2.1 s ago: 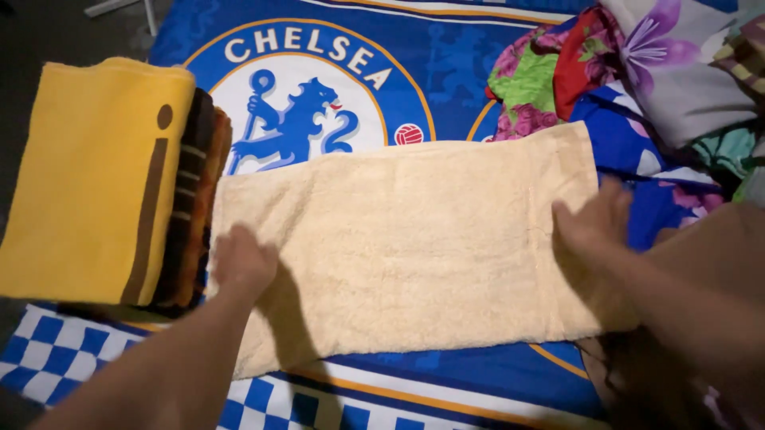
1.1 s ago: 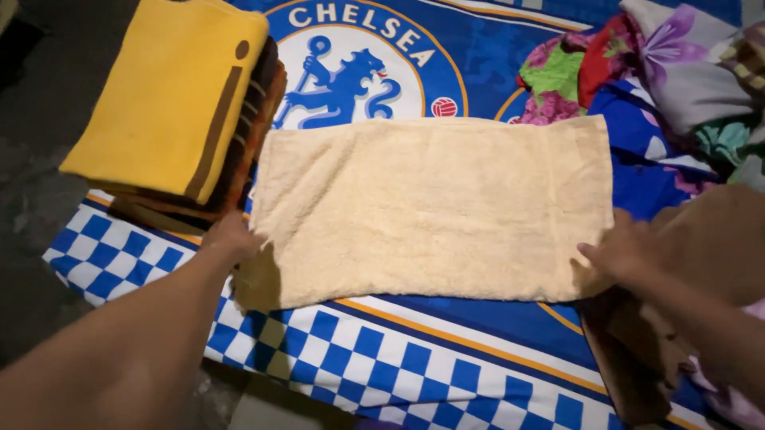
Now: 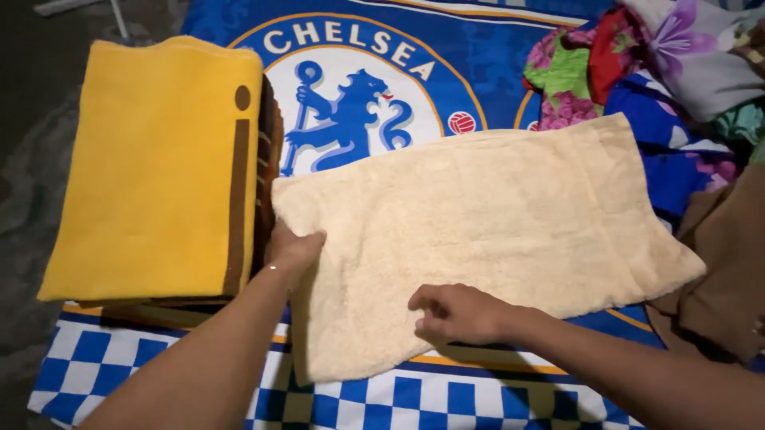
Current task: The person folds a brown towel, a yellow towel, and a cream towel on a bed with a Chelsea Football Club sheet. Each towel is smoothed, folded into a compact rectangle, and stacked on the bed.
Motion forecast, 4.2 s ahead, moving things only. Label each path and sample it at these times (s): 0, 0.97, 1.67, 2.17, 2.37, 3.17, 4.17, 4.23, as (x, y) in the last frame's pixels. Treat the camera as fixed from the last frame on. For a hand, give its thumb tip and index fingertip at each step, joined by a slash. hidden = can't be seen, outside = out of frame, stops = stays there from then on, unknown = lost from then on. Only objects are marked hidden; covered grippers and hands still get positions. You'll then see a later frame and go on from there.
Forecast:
cream towel: (466, 233) (567, 227) (553, 221) (539, 219) (539, 217) (501, 223) (517, 238) (518, 230)
left hand: (326, 232)/(294, 216) (525, 300)/(504, 270) (384, 170)/(383, 161) (406, 159)/(400, 159) (406, 133)/(399, 136) (455, 252)/(415, 218) (480, 186)/(475, 201) (476, 176)/(466, 195)
right hand: (421, 324)/(417, 307) (560, 283)/(564, 272) (504, 308)/(487, 289) (465, 331)/(448, 305) (469, 326)/(458, 313) (625, 261)/(648, 241) (527, 271)/(513, 211) (511, 288)/(494, 225)

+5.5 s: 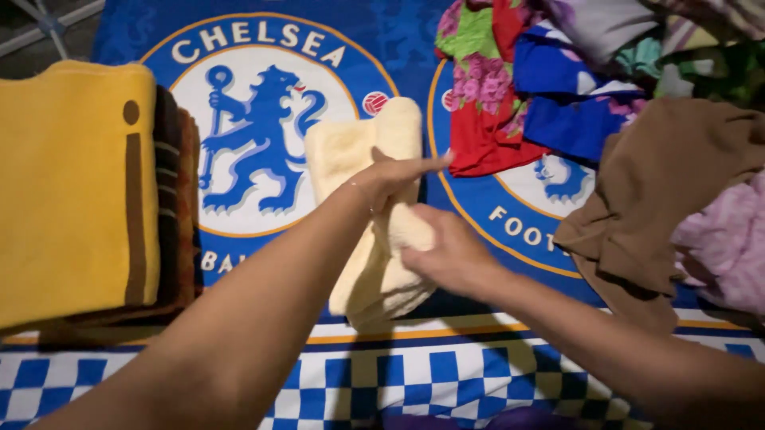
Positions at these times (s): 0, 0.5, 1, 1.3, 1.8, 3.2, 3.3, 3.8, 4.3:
cream towel: (377, 215) (440, 147) (407, 223) (410, 225) (397, 231) outside outside (31, 208) (33, 190)
left hand: (438, 164)/(379, 159) (377, 159)/(404, 151) (374, 236)/(368, 238) (357, 237)/(356, 238) (370, 254)/(393, 259) outside outside/(18, 227) outside/(26, 152) outside/(16, 132)
right hand: (407, 252)/(399, 223) (409, 271)/(390, 221) (459, 250)/(483, 237) (456, 241)/(444, 249) (441, 242)/(419, 246) outside (29, 246)/(64, 227) (61, 232)/(114, 247) outside/(7, 89)

